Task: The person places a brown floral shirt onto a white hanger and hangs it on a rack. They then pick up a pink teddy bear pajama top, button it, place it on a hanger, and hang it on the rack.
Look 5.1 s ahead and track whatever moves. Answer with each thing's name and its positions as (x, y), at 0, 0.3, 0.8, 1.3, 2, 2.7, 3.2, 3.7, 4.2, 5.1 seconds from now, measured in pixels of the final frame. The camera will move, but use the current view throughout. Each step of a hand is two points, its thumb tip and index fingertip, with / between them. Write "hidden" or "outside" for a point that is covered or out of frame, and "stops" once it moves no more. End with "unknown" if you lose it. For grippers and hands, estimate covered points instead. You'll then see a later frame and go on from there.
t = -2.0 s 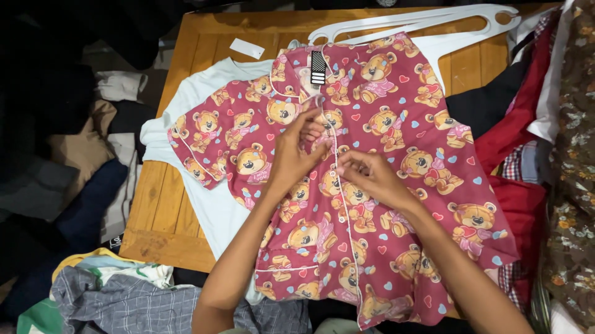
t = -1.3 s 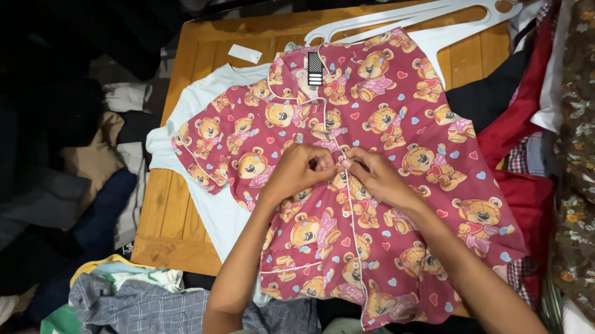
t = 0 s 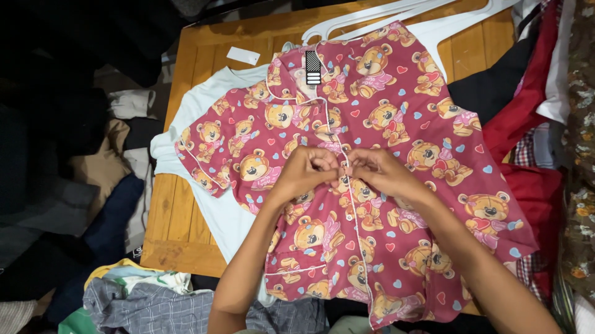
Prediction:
pink teddy bear pajama top: (363, 172) (362, 172) (362, 172) (359, 171) (359, 167) (362, 157) (356, 154) stops
left hand: (342, 179)/(343, 177) (341, 176)/(345, 173) (346, 176)/(350, 163) (329, 161)/(325, 156) (332, 169)/(333, 161) (351, 171)/(353, 158) (366, 158)/(360, 154) (358, 151)/(354, 151) (361, 154)/(355, 152) (363, 156)/(360, 146)
right hand: (352, 174)/(345, 171) (353, 172)/(347, 169) (356, 177)/(349, 173) (355, 202)/(366, 204) (362, 191)/(356, 184) (389, 136)/(387, 129) (368, 144)/(357, 140) (367, 153)/(360, 153) (369, 156)/(363, 155) (369, 157)/(367, 151)

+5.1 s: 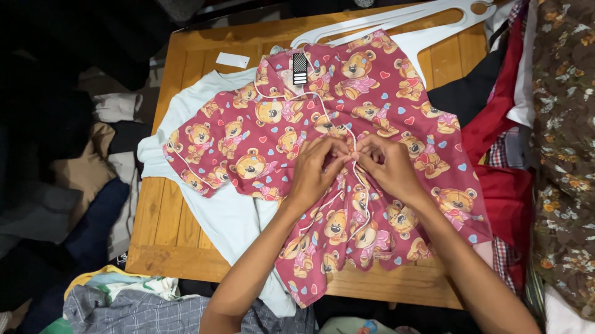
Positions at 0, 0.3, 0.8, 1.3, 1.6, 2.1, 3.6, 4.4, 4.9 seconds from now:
left hand: (352, 159)/(348, 149) (352, 161)/(356, 140) (327, 141)/(322, 138) (347, 161)/(335, 157) (346, 190)/(336, 185) (344, 186)/(335, 183) (348, 181)/(351, 158) (238, 130)/(239, 126) (290, 153)/(303, 149)
right hand: (357, 160)/(355, 154) (358, 162)/(355, 155) (350, 181)/(350, 172) (348, 187)/(351, 180) (354, 196)/(360, 187) (353, 184)/(355, 183) (355, 179)/(353, 179) (380, 184)/(376, 175) (526, 92)/(536, 85)

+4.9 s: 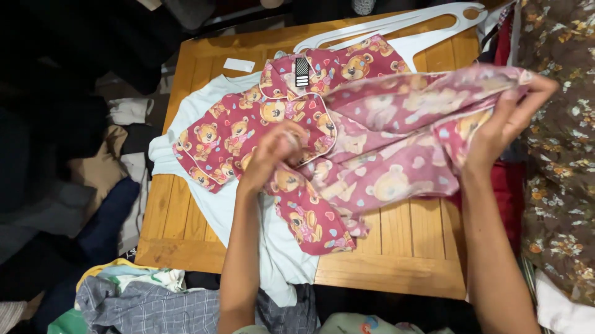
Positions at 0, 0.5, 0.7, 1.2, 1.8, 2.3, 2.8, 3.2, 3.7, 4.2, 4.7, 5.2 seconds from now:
pink teddy bear pajama top: (346, 139) (332, 154) (331, 175) (333, 210) (344, 196) (334, 194) (334, 196) (334, 196) (331, 198) (338, 199) (336, 196) (336, 193)
white plastic hanger: (400, 39) (400, 39) (400, 39) (400, 39) (400, 39) (392, 52) (414, 21) (427, 101) (331, 124) (321, 127) (309, 120) (309, 116)
left hand: (291, 145)/(305, 142) (310, 234)/(321, 220) (276, 253)/(283, 261) (305, 184)/(295, 145) (276, 123)/(283, 121) (277, 126)/(274, 105) (262, 135)/(275, 99) (265, 128)/(272, 95) (274, 125)/(279, 100) (313, 156)/(307, 141) (309, 153)/(307, 144) (306, 144)/(306, 139)
right hand: (510, 85)/(520, 79) (412, 145)/(431, 134) (431, 192)/(455, 197) (413, 146)/(419, 117) (443, 118)/(448, 117) (428, 62)/(418, 43) (434, 10)/(444, 20) (446, 87)/(444, 81) (343, 128)/(341, 117) (350, 126)/(333, 115) (356, 121)/(347, 125) (371, 142)/(367, 129)

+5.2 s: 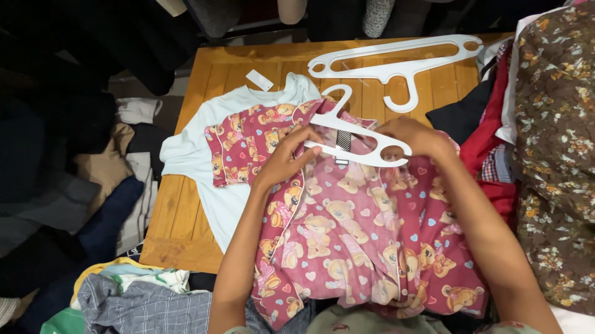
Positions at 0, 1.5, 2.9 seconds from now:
pink teddy bear pajama top: (346, 199) (351, 194) (354, 190)
white plastic hanger: (327, 125) (344, 98) (344, 98)
left hand: (323, 151)/(322, 147) (334, 182)/(316, 164) (343, 169)/(338, 166)
right hand: (380, 154)/(375, 142) (363, 163)/(364, 162) (345, 172)/(347, 165)

